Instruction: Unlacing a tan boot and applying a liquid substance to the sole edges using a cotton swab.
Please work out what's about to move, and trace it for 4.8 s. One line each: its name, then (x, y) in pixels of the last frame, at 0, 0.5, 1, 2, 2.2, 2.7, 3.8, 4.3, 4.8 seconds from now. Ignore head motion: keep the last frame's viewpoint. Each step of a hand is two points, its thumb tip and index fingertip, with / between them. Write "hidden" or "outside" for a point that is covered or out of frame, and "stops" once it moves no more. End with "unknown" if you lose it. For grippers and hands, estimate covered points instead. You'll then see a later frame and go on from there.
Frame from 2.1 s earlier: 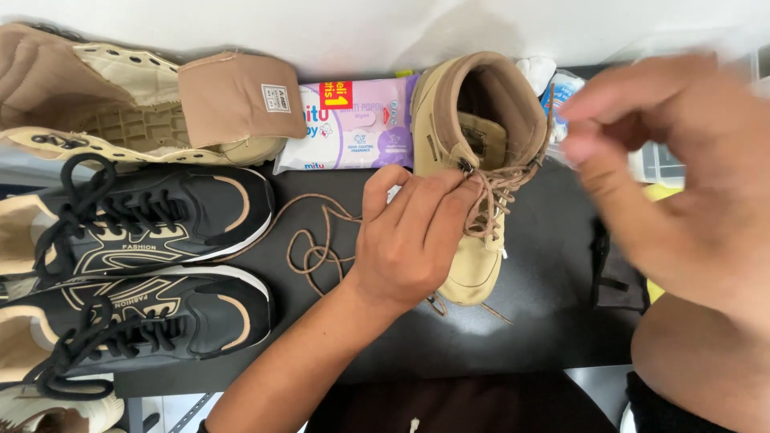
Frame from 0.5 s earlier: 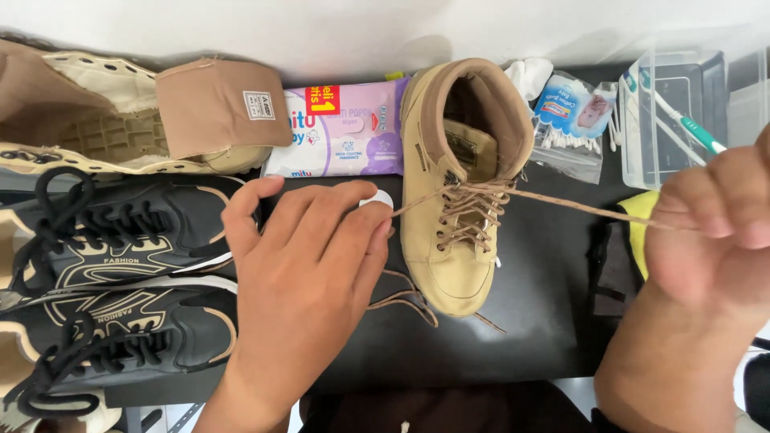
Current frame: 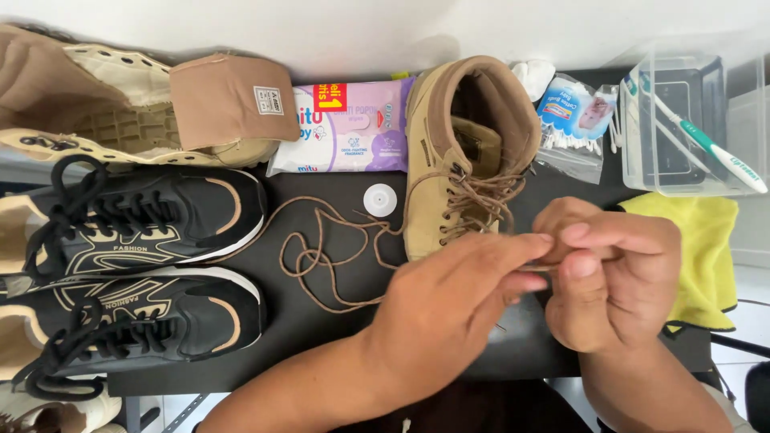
brown shoelace: (479, 202) (483, 187) (498, 184) (480, 199) (477, 198) (482, 198) (472, 200) (470, 198) (465, 195)
left hand: (533, 281)/(542, 247) (502, 217)/(506, 213) (498, 195)/(493, 196) (444, 202)/(436, 173) (431, 189)/(426, 191) (417, 191)/(396, 198) (389, 232)/(365, 248) (146, 318)/(259, 307) (193, 272)/(211, 233)
right hand: (573, 255)/(573, 235) (580, 194)/(571, 177) (568, 163)/(557, 157) (678, 153)/(679, 176) (762, 302)/(752, 290) (601, 156)/(604, 141) (598, 169)/(614, 175) (758, 218)/(741, 232) (748, 240)/(756, 168)

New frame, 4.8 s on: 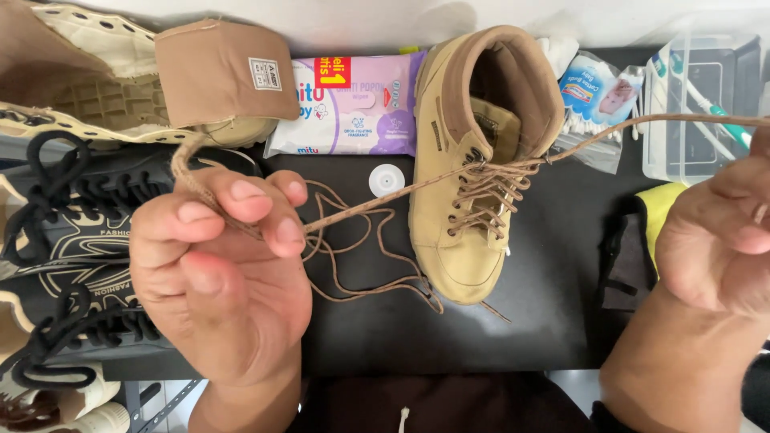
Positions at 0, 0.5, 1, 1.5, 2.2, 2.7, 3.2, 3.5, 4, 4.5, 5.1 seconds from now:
brown shoelace: (491, 185) (493, 184) (495, 177) (502, 187) (513, 184) (508, 188) (509, 186) (508, 185) (502, 190) (502, 183) (509, 179)
left hand: (188, 272)/(208, 227) (218, 236)/(139, 149) (216, 241)/(136, 163) (474, 274)/(499, 268) (490, 246)/(492, 223) (505, 271)/(505, 260) (516, 279)/(521, 256) (517, 278)/(523, 247) (377, 170)/(361, 170) (403, 174)/(367, 157) (465, 169)/(463, 172)
right hand: outside (716, 172)/(739, 143) outside/(727, 160) (546, 224)/(538, 219) (519, 257)/(510, 233) (518, 255)/(512, 251) (534, 282)/(534, 264) (532, 277)/(536, 261) (655, 161)/(651, 151) outside (556, 165)/(568, 157)

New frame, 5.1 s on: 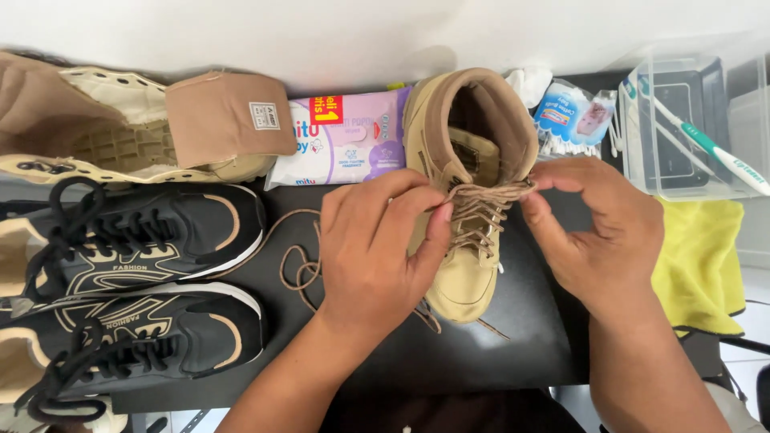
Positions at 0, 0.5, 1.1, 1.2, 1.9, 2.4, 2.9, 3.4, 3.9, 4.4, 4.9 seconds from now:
brown shoelace: (481, 204) (477, 203) (483, 207) (489, 203) (492, 206) (497, 213) (493, 214) (493, 204) stops
left hand: (438, 198)/(438, 200) (415, 193)/(414, 196) (409, 247)/(427, 258) (424, 253)/(438, 256) (483, 251)/(492, 239) (498, 246)/(502, 205) (481, 239)/(489, 234) (489, 248)/(493, 221) (483, 246)/(484, 230) (475, 272)/(496, 242) (479, 238)/(496, 225)
right hand: (529, 187)/(539, 180) (539, 190)/(553, 193) (619, 202)/(605, 204) (598, 206)/(585, 207) (526, 223)/(524, 216) (514, 238)/(538, 228) (507, 249)/(515, 223) (505, 239)/(503, 234) (488, 255)/(501, 241) (512, 247)/(518, 237) (511, 233)/(516, 227)

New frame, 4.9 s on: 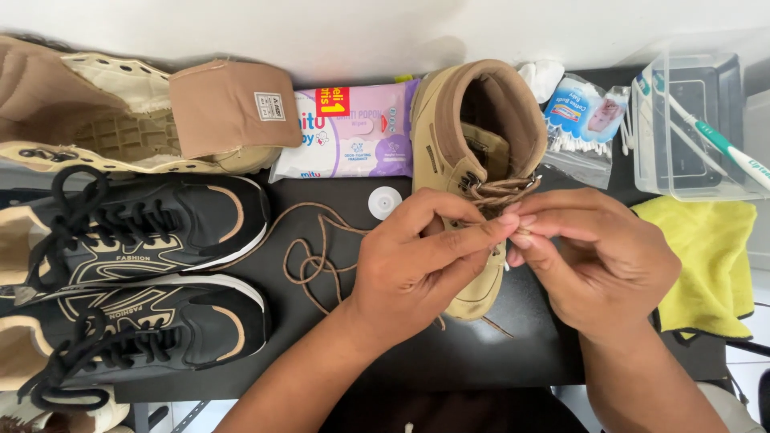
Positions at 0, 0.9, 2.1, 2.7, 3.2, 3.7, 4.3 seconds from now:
tan boot with laces: (474, 182) (474, 182) (474, 182) (474, 182) (464, 191) (464, 198) (473, 187)
brown shoelace: (502, 202) (491, 209) (483, 204) (483, 213) stops
left hand: (487, 237)/(506, 224) (483, 226)/(481, 210) (429, 205)/(432, 184) (447, 339)/(435, 302) (437, 364)/(446, 296) (439, 347)/(447, 300) (470, 329)/(453, 281)
right hand: (520, 232)/(525, 227) (510, 233)/(517, 227) (535, 203)/(545, 189) (507, 277)/(511, 222) (464, 259)/(510, 206) (556, 231)/(541, 220) (535, 256)/(539, 222)

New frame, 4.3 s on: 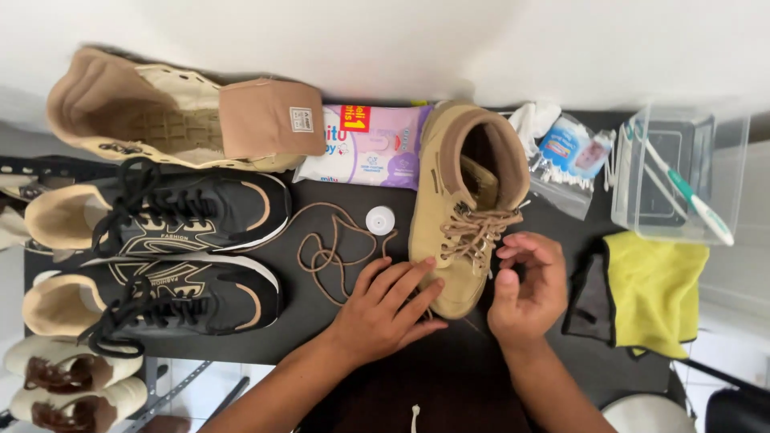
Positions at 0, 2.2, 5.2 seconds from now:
tan boot with laces: (466, 207) (491, 90) (176, 133)
tan boot without laces: (183, 118) outside (183, 354)
brown shoelace: (330, 250) (330, 250) (344, 274)
left hand: (450, 324)/(440, 284) outside (84, 376)/(64, 431)
right hand: (508, 272)/(517, 243) (500, 92)/(503, 94) (401, 288)/(396, 290)

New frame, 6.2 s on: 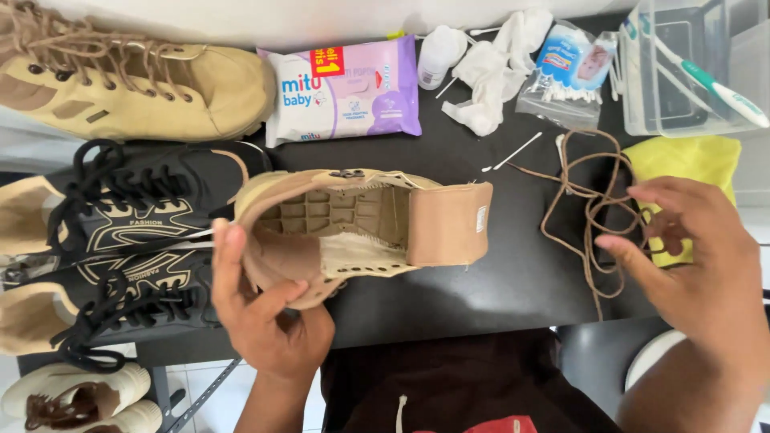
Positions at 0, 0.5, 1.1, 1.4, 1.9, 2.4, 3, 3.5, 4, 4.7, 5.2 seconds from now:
tan boot without laces: (355, 231) (389, 233) (381, 245) (384, 236) (389, 231) (387, 249) (437, 237) (421, 241) (431, 239) (438, 230) (434, 232)
left hand: (295, 278)/(296, 288) (352, 310)/(326, 290) (369, 319)/(345, 309) (372, 339)/(332, 282) (328, 305)/(308, 236) (394, 316)/(277, 232) (402, 245)/(393, 148) (403, 221)/(388, 144) (426, 235)/(409, 192) (414, 267)/(414, 262) (413, 234)/(400, 221)
right hand: (601, 242)/(626, 195) (512, 243)/(536, 185) (405, 290)/(394, 256) (384, 321)/(364, 253) (417, 299)/(426, 244) (439, 304)/(459, 223) (482, 255)/(492, 258) (477, 271)/(492, 289) (498, 266)/(497, 286) (486, 281)/(501, 284) (493, 268)/(499, 276)

